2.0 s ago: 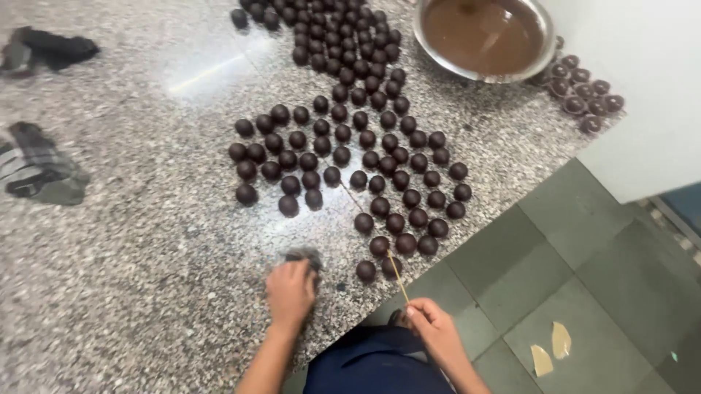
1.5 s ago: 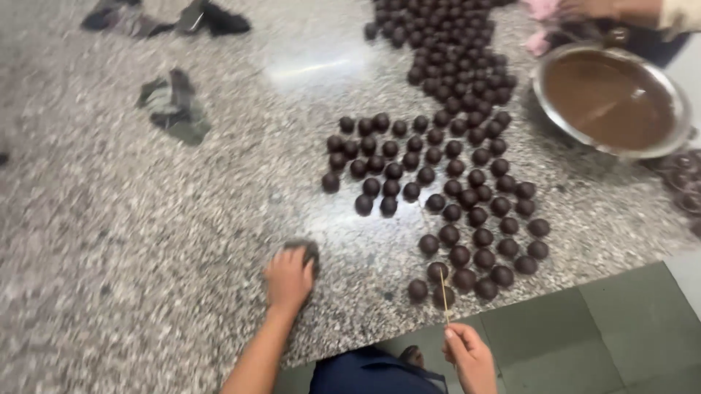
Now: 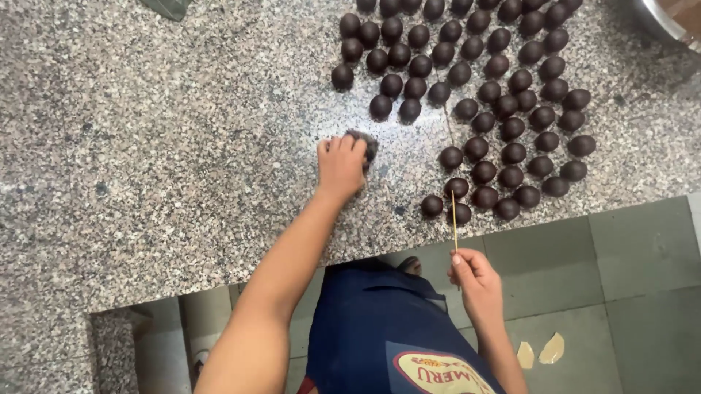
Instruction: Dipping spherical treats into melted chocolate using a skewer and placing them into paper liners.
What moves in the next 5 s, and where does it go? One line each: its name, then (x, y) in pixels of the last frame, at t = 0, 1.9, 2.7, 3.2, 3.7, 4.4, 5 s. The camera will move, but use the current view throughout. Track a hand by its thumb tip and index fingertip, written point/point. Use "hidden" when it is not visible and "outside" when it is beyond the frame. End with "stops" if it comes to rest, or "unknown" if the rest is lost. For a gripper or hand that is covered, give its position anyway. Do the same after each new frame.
wooden skewer: (455, 222) (447, 253) (669, 235) hidden hidden hidden hidden
small dark wiping cloth: (361, 147) (271, 217) hidden hidden hidden hidden hidden
left hand: (361, 167)/(362, 155) (297, 215)/(275, 200) (518, 259)/(521, 257) outside outside outside outside
right hand: (456, 260)/(451, 256) (469, 283)/(464, 275) (659, 268)/(651, 258) unknown

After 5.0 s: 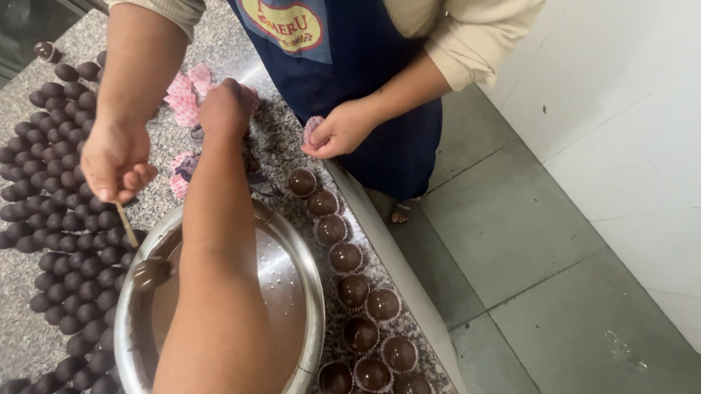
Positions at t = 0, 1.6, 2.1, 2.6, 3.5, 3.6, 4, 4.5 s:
pink paper liner stack: (248, 98) outside outside outside stops
left hand: (247, 92)/(235, 95) outside outside outside outside outside outside outside

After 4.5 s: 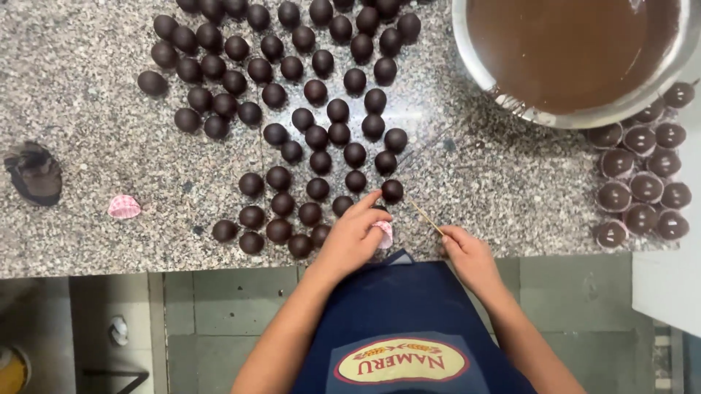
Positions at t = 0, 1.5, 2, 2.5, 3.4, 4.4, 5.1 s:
wooden skewer: (425, 218) (406, 206) (543, 15) (514, 15) (516, 15) (542, 8) (534, 23)
pink paper liner: (382, 234) (377, 225) (337, 223) (332, 223) (337, 225) (328, 218) (330, 215)
round chocolate ball: (392, 190) (382, 180) outside outside outside outside outside
left hand: (377, 227)/(388, 216) (369, 223)/(376, 207) (329, 222)/(338, 205) (327, 220)/(334, 205) (332, 223)/(337, 209) (324, 215)/(328, 206) (324, 211)/(331, 202)
right hand: (445, 236)/(440, 229) (425, 217)/(416, 212) (554, 32)/(555, 21) (533, 30)/(533, 19) (529, 28)/(531, 19) (550, 26)/(553, 12) (545, 35)/(543, 28)

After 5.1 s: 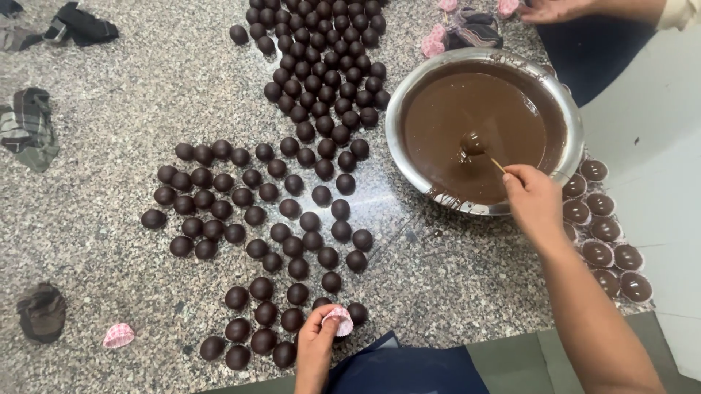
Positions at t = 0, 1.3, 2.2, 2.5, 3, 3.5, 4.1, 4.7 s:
wooden skewer: (497, 165) (490, 176) (484, 184) (478, 183) (478, 189) (473, 196) (464, 201) (457, 207)
pink paper liner: (338, 321) (340, 317) (339, 318) (341, 319) (334, 312) (346, 306) (352, 278) (351, 281)
round chocolate ball: (473, 143) (468, 151) (459, 161) (456, 165) (453, 168) (448, 174) (440, 178) (433, 186)
left hand: (333, 317)/(340, 308) (335, 314)/(341, 300) (335, 313)/(340, 299) (340, 313)/(345, 301) (329, 306)/(340, 294) (344, 296)/(350, 283) (348, 271)/(357, 262) (348, 271)/(357, 262)
right hand: (507, 175)/(506, 168) (500, 188)/(500, 183) (496, 192)/(495, 187) (494, 193)/(495, 188) (490, 198)/(491, 193) (483, 205)/(483, 200) (474, 212)/(474, 206) (467, 218)/(466, 212)

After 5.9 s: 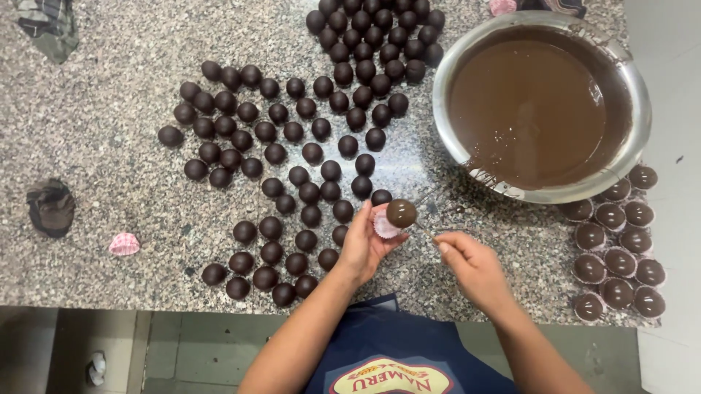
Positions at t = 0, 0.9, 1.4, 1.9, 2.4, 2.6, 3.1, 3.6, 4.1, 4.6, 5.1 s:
wooden skewer: (427, 235) (393, 246) (322, 280) (195, 309) (48, 279) (36, 255) outside outside outside outside outside
pink paper liner: (387, 225) (360, 238) (285, 280) (175, 304) (35, 275) (23, 249) outside outside outside outside outside
round chocolate ball: (401, 213) (361, 233) (288, 274) (173, 302) (34, 274) (23, 249) outside outside outside outside outside
left hand: (364, 203)/(396, 205) (324, 221)/(357, 218) (242, 275)/(272, 262) (139, 362)/(163, 333) (22, 371)/(45, 348) outside/(4, 320) outside/(8, 229) outside outside outside outside
right hand: (444, 247)/(437, 240) (408, 254)/(402, 254) (337, 286)/(334, 290) (206, 310)/(208, 314) (61, 280)/(65, 282) (44, 254)/(47, 256) outside outside outside outside outside

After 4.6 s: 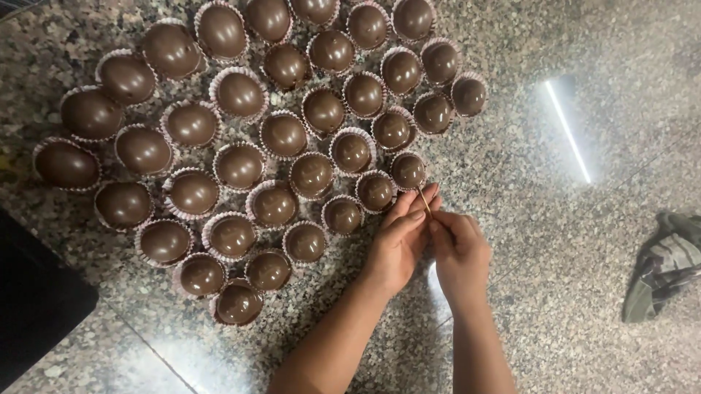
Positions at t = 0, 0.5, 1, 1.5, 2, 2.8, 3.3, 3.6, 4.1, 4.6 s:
wooden skewer: (425, 201) (425, 202) (426, 205) (427, 210) (458, 258) outside outside outside outside outside
left hand: (415, 213)/(425, 184) (413, 214)/(425, 184) (409, 214)/(424, 183) (407, 215)/(422, 184) (420, 220)/(426, 179) (450, 257)/(469, 230) outside outside outside outside
right hand: (434, 224)/(437, 215) (439, 224)/(437, 215) (438, 230)/(442, 224) (439, 236)/(441, 231) (465, 294)/(473, 290) outside outside outside outside outside

